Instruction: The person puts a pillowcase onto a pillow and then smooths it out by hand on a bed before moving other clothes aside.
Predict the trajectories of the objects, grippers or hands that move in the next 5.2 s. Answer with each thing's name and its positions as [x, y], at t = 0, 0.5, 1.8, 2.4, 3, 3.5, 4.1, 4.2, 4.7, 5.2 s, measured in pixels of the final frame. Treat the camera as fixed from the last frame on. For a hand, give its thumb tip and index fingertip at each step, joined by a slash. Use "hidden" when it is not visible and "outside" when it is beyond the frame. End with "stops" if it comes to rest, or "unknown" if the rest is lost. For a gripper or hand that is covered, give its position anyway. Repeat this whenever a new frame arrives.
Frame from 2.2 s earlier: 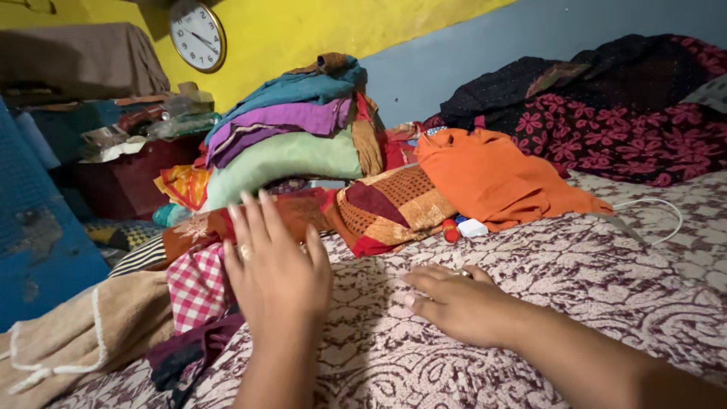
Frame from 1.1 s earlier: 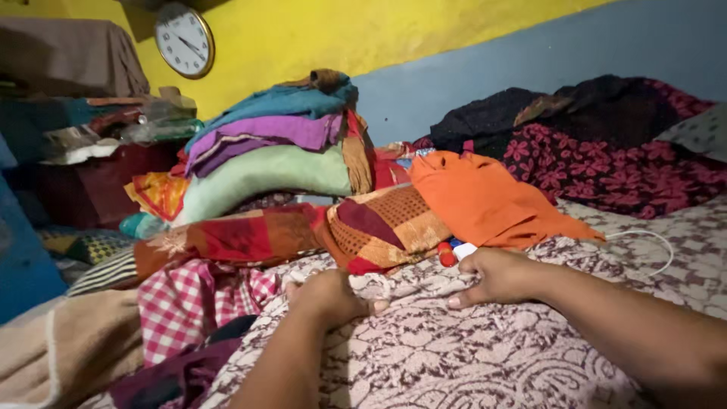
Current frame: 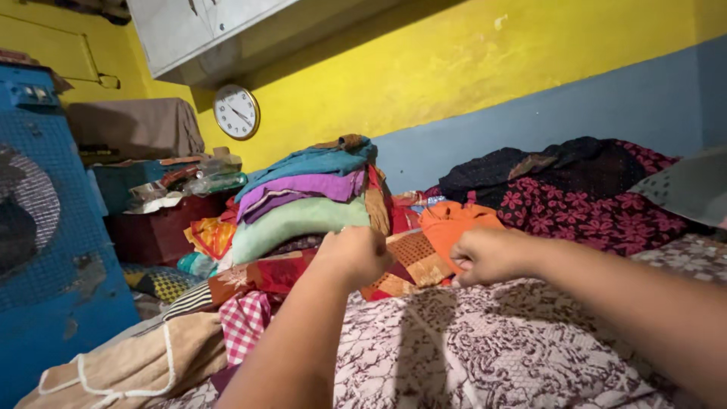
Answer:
left hand: [391, 263]/[378, 260] [423, 342]/[398, 313] [391, 359]/[344, 325] [386, 384]/[341, 351] [360, 343]/[314, 322] [372, 334]/[329, 320] [398, 309]/[355, 283] [407, 293]/[365, 262] [455, 290]/[416, 266] [477, 314]/[453, 309]
right hand: [462, 285]/[482, 268] [440, 353]/[435, 309] [420, 364]/[415, 316] [410, 365]/[406, 310] [412, 381]/[412, 337] [424, 356]/[426, 305] [444, 353]/[446, 319] [446, 355]/[447, 320] [488, 334]/[491, 315] [518, 293]/[512, 253]

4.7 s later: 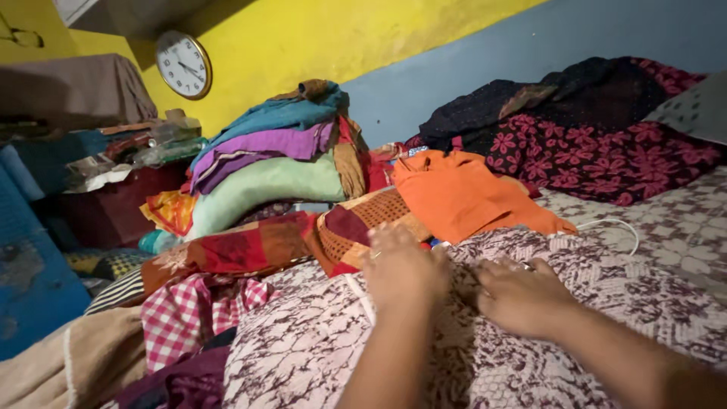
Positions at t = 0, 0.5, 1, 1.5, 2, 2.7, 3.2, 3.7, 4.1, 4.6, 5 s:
left hand: [438, 251]/[391, 226] [466, 277]/[438, 271] [501, 285]/[467, 263] [519, 285]/[500, 273] [514, 275]/[476, 226] [517, 290]/[499, 279] [590, 333]/[550, 289] [562, 336]/[498, 280] [485, 363]/[418, 297] [385, 385]/[330, 320] [360, 381]/[303, 344]
right hand: [480, 298]/[483, 273] [515, 248]/[507, 200] [501, 237]/[495, 184] [530, 264]/[516, 232] [528, 259]/[528, 229] [578, 321]/[558, 279] [641, 295]/[620, 253] [598, 298]/[601, 240] [559, 355]/[541, 294] [400, 399]/[381, 343] [402, 356]/[382, 286]

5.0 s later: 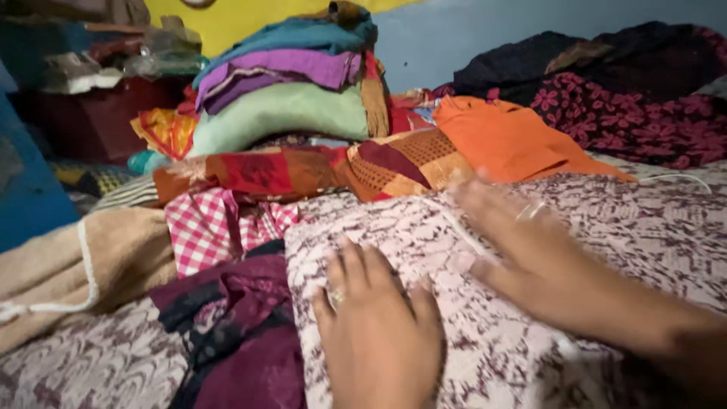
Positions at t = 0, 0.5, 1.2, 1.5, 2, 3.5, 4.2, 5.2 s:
left hand: [419, 284]/[359, 246] [411, 279]/[356, 247] [446, 169]/[397, 135] [467, 233]/[424, 210] [516, 238]/[478, 211] [509, 227]/[488, 230] stops
right hand: [472, 260]/[455, 193] [479, 245]/[468, 194] [494, 259]/[488, 239] [540, 178]/[541, 141] [563, 172]/[575, 133] [607, 251]/[605, 205] [601, 248]/[588, 205] [564, 276]/[556, 221]

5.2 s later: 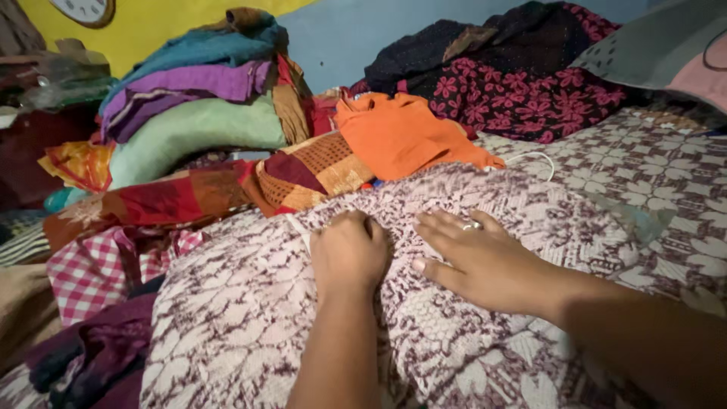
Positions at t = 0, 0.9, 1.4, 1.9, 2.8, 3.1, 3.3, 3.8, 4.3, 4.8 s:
pillow in white and maroon patterned pillowcase: [381, 290] [396, 262] [410, 175] [413, 220] [395, 222] [402, 218] [403, 218] [404, 224] [404, 217] [396, 250]
left hand: [372, 222]/[366, 228] [435, 363]/[395, 251] [314, 177]/[325, 153] [382, 291]/[384, 278] [567, 285]/[543, 268] [555, 300]/[539, 277] [537, 268]/[523, 271] [649, 308]/[612, 282] [573, 303]/[566, 284] outside/[464, 406]
right hand: [417, 261]/[413, 209] [504, 184]/[528, 170] [528, 68]/[524, 109] [523, 133]/[540, 145] [573, 206]/[570, 202] [617, 275]/[579, 194] [593, 269]/[571, 204] [564, 273]/[548, 237] [596, 188]/[594, 180] [569, 194]/[582, 200]

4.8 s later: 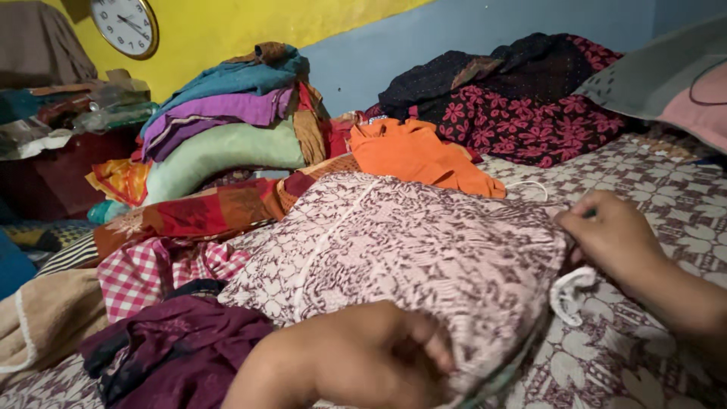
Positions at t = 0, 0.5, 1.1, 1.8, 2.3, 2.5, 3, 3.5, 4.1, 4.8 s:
pillow in white and maroon patterned pillowcase: [403, 261] [404, 261] [419, 260] [429, 248] [425, 239] [422, 250] [427, 240] [423, 239] [434, 245] [445, 238]
left hand: [436, 405]/[445, 381] [580, 230]/[539, 203] [620, 206]/[615, 195] [575, 311]/[570, 276] [546, 298]/[542, 277] [525, 276]/[526, 265] [519, 257]/[520, 247] [513, 323]/[502, 312] [546, 268]/[505, 273] [511, 263]/[465, 223]
right hand: [561, 220]/[574, 226] [584, 227]/[588, 223] [564, 230]/[550, 213] [631, 243]/[619, 254] [578, 306]/[559, 298] [575, 294]/[566, 298] [573, 258]/[589, 262] [556, 251]/[568, 252] [585, 231]/[583, 238] [506, 242]/[499, 210]

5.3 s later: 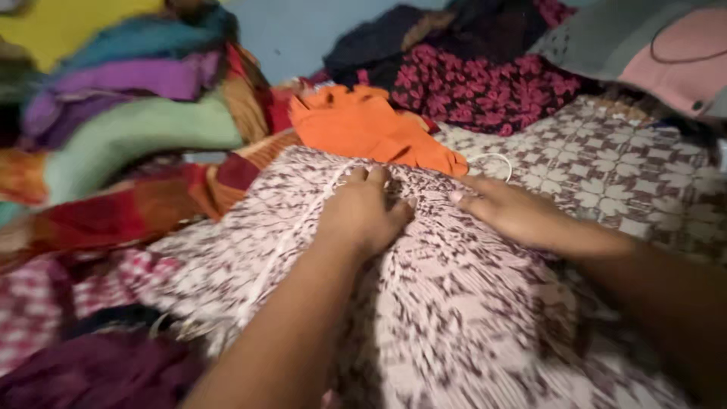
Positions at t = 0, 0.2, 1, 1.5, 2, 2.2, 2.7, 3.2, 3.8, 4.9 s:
pillow in white and maroon patterned pillowcase: [363, 261] [363, 261] [363, 261] [390, 180] outside [470, 75] [472, 105] hidden hidden hidden
black quilt with pink flowers: [460, 66] [460, 66] [460, 66] [460, 66] [460, 66] [460, 66] [460, 66] outside [462, 27] [371, 63]
left hand: [412, 197]/[388, 180] [448, 237]/[440, 197] [452, 267]/[462, 210] [387, 216]/[368, 199] [461, 96]/[447, 81] [476, 150]/[461, 123] [466, 162]/[457, 161] [463, 76]/[451, 70] [478, 99]/[489, 74] [328, 127]/[324, 121]
right hand: [458, 198]/[462, 177] [492, 243]/[487, 216] [485, 255]/[463, 235] [438, 236]/[482, 222] [576, 124]/[620, 68] [514, 165]/[522, 135] [483, 161]/[492, 139] [506, 95]/[515, 80] [515, 120]/[528, 93] [478, 131]/[493, 108]

